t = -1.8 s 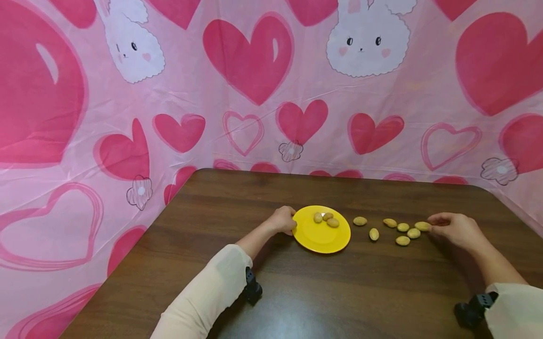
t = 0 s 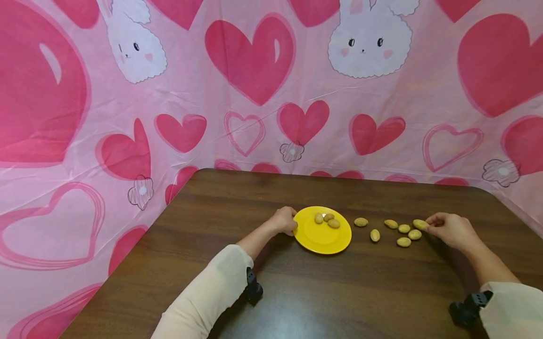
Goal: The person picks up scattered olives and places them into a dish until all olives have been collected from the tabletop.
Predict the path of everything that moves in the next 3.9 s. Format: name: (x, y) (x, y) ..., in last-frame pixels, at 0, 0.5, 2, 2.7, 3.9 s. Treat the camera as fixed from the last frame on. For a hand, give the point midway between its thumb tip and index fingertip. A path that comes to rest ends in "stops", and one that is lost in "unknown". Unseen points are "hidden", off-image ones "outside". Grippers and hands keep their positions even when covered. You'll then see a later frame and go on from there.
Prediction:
yellow-green olive: (421, 225) (419, 223) (392, 218) (374, 218) (346, 216)
right hand: (431, 228) (429, 227) (400, 221) (381, 220) (351, 218)

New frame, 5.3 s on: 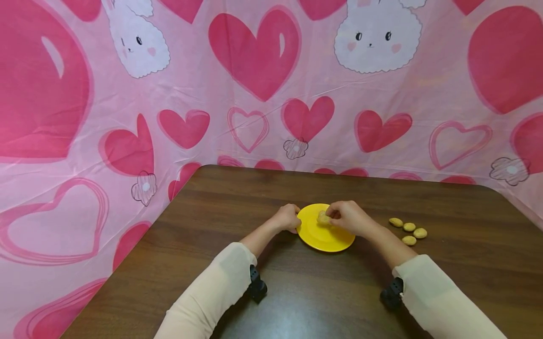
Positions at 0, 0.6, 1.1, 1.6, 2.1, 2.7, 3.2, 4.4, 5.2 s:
right hand: (329, 222) (324, 222) (321, 221) (322, 220) (322, 220) (333, 218) (343, 215) (369, 216) (370, 222)

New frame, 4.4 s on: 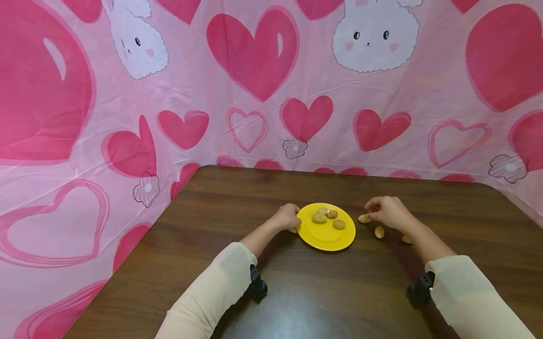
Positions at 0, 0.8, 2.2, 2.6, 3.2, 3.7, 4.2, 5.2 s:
yellow-green olive: (365, 218) (365, 218) (365, 218) (365, 215) (364, 212) (355, 214) (348, 222) (335, 218)
right hand: (369, 215) (370, 221) (370, 221) (370, 218) (368, 215) (359, 217) (352, 224) (343, 226)

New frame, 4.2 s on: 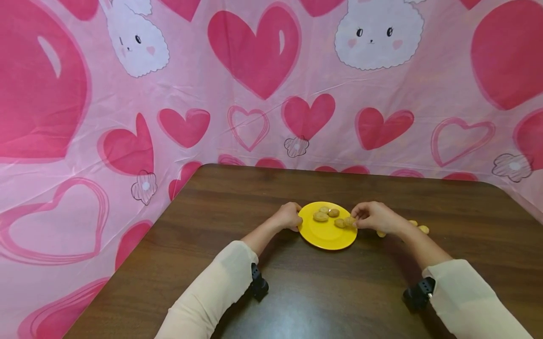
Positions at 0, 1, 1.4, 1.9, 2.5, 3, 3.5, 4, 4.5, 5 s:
yellow-green olive: (350, 221) (337, 218) stops
right hand: (354, 223) (345, 226) (343, 224) (342, 224) (342, 223) (343, 224) (352, 217) (368, 210) (388, 208) (401, 212)

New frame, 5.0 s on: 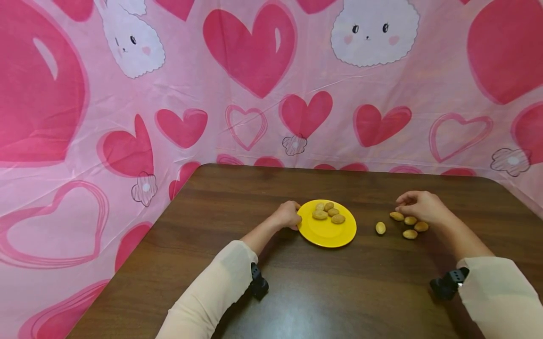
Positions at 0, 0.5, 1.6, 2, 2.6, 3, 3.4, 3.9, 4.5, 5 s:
yellow-green olive: (396, 216) (396, 216) (396, 215) (393, 214) (382, 211) (378, 212) (371, 213) (357, 214) (338, 217) (327, 219)
right hand: (399, 208) (400, 214) (400, 218) (396, 216) (386, 213) (381, 214) (373, 215) (358, 215) (340, 219) (328, 222)

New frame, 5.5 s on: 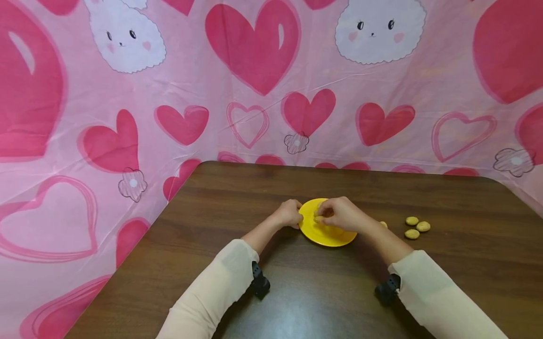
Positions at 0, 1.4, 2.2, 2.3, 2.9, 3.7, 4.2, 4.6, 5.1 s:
right hand: (319, 222) (318, 225) (319, 223) (323, 219) (341, 211) (371, 212) (380, 219) (383, 224) (383, 228)

